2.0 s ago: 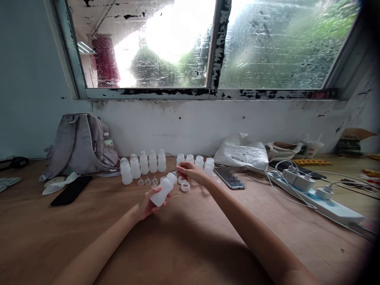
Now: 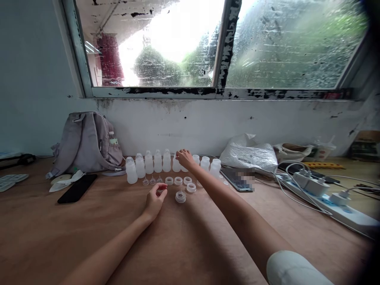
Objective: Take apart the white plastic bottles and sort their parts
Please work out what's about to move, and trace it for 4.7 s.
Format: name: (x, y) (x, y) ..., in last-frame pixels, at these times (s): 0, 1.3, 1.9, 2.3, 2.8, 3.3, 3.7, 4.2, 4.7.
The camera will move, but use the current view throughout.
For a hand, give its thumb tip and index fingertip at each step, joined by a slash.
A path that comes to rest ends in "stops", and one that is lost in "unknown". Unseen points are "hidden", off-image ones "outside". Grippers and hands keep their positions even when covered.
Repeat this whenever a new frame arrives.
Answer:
white screw ring: (180, 197) (175, 197) (176, 199) (176, 200) (176, 203) (178, 205) (176, 204) (177, 195) (181, 189)
clear silicone nipple: (180, 193) (175, 195) (175, 197) (175, 198) (175, 200) (176, 195) (159, 185) (152, 188) (153, 188)
left hand: (167, 189)/(167, 187) (175, 197)/(175, 188) (175, 198)/(178, 193) (174, 196)/(177, 193) (173, 198)/(177, 197) (175, 196)/(177, 192) (159, 185)/(159, 182) (152, 188)/(151, 187) (153, 188)/(152, 188)
right hand: (177, 158)/(177, 157) (177, 200)/(177, 196) (177, 203)/(175, 199) (177, 204)/(177, 200) (175, 205)/(179, 201) (180, 199)/(177, 192) (179, 204)/(177, 201) (180, 198)/(178, 198) (184, 191)/(182, 189)

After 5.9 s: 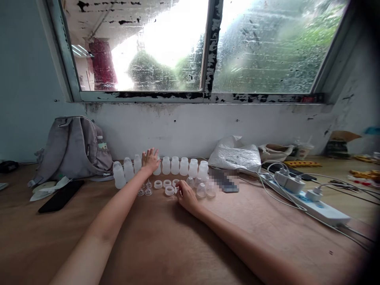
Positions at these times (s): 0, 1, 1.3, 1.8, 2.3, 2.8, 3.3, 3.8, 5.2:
white plastic bottle: (157, 169) (164, 200) (165, 206) (166, 203) (165, 215) (166, 214) (166, 215) (166, 211) (159, 209)
clear dome cap: hidden (163, 184) (168, 186) (173, 178) (195, 159) (190, 183) (191, 189) stops
white screw ring: hidden (163, 190) (168, 191) (171, 185) (174, 198) (173, 196) (174, 196) (170, 192) (169, 192)
clear silicone nipple: hidden hidden hidden hidden (178, 190) (176, 189) (177, 189) (172, 185) (174, 185)
left hand: (159, 159)/(159, 151) (169, 202)/(164, 185) (172, 208)/(172, 200) (169, 198)/(173, 202) (167, 210)/(174, 216) (169, 210)/(175, 211) (170, 211)/(176, 212) (171, 206)/(174, 206) (159, 198)/(171, 208)
right hand: (180, 191)/(176, 188) (176, 182)/(172, 176) (168, 185)/(167, 184) (177, 172)/(174, 177) (198, 156)/(195, 157) (191, 186)/(188, 181) (192, 189)/(190, 183) (180, 180)/(181, 182) (176, 181)/(176, 185)

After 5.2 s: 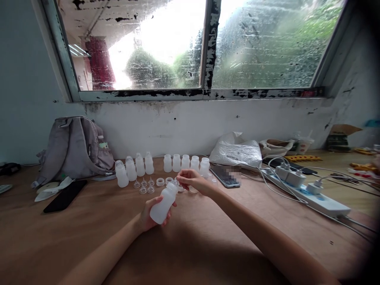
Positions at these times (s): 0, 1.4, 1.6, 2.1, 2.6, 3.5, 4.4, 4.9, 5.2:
white plastic bottle: (163, 206) (159, 165) stops
white screw ring: (172, 188) (180, 198) (181, 202) (181, 205) (181, 204) (168, 208) (151, 199) (155, 207) (155, 206)
clear silicone nipple: (176, 182) (181, 191) (182, 194) (181, 199) (181, 198) (168, 205) (149, 198) (148, 196) (138, 190)
left hand: (162, 195)/(175, 205) (162, 169)/(158, 162) (163, 168)/(159, 161) (162, 165)/(160, 156) (162, 164)/(161, 154) (171, 213)/(170, 205) (149, 203)/(151, 193) (149, 198)/(150, 194) (140, 190)/(141, 186)
right hand: (179, 177)/(179, 182) (184, 190)/(181, 191) (185, 195)/(182, 197) (184, 204)/(179, 199) (184, 206)/(178, 199) (174, 208)/(171, 205) (162, 187)/(161, 182) (151, 201)/(151, 192) (156, 206)/(155, 198)

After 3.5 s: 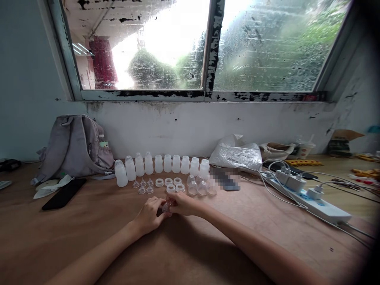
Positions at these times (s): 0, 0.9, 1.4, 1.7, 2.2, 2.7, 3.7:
white screw ring: (166, 209) (149, 200) (154, 208) (154, 206) (160, 196) (161, 190) (162, 189)
clear silicone nipple: (167, 206) (147, 199) (146, 197) (137, 190) stops
left hand: (170, 214)/(169, 206) (147, 204)/(150, 193) (147, 198)/(148, 194) (139, 190)/(140, 186) (132, 190)/(134, 188) (131, 185)/(133, 182) (152, 157)/(151, 151)
right hand: (172, 209)/(169, 206) (161, 187)/(161, 183) (150, 201)/(150, 193) (154, 207)/(154, 198) (164, 197)/(162, 199) (165, 190)/(161, 188) (178, 199)/(174, 199)

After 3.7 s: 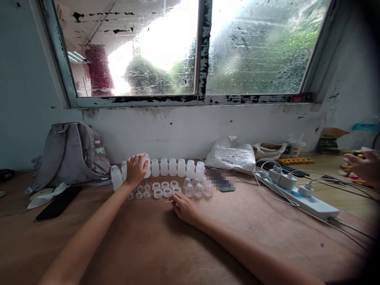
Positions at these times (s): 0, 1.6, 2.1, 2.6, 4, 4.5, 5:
white plastic bottle: (146, 169) (165, 209) (169, 211) (163, 206) (169, 209) (162, 207) (165, 208)
clear dome cap: (145, 158) (179, 194) (182, 199) (204, 191) (216, 199) stops
white screw ring: hidden (175, 199) (178, 205) (168, 196) (173, 194) (171, 190) (176, 192)
clear silicone nipple: hidden hidden hidden (171, 190) hidden (175, 184) (181, 185)
left hand: (147, 161)/(147, 155) (167, 218)/(172, 213) (172, 214)/(172, 220) (167, 208)/(170, 211) (177, 206)/(175, 203) (161, 197)/(175, 203) (164, 198)/(176, 204)
right hand: (174, 202)/(171, 203) (177, 192)/(179, 200) (180, 193)/(183, 202) (204, 194)/(205, 192) (171, 188)/(178, 194) (178, 195)/(174, 184) (183, 183)/(181, 185)

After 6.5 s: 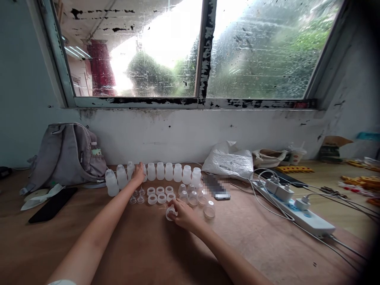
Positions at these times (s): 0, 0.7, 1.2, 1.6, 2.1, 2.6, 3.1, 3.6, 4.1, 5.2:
white screw ring: (171, 214) (171, 215) (161, 215) (159, 218) (159, 219) (163, 221) (163, 223) (158, 223) (169, 211) (172, 208)
clear silicone nipple: (172, 209) (171, 210) (162, 211) (160, 216) (159, 217) (161, 220) (160, 214) (142, 204) (137, 207) (138, 208)
left hand: (144, 174)/(143, 166) (145, 172)/(146, 162) (158, 221)/(165, 208) (163, 225)/(164, 211) (163, 224)/(164, 212) (163, 227)/(166, 214) (160, 219)/(164, 206) (147, 207)/(146, 202) (141, 207)/(138, 206) (133, 164)/(132, 162)
right hand: (171, 214)/(168, 207) (170, 215)/(169, 210) (163, 212)/(165, 211) (163, 215)/(164, 219) (165, 216)/(162, 213) (170, 214)/(167, 209) (164, 217)/(162, 210) (163, 222)/(159, 217) (171, 210)/(171, 212) (177, 208)/(172, 206)

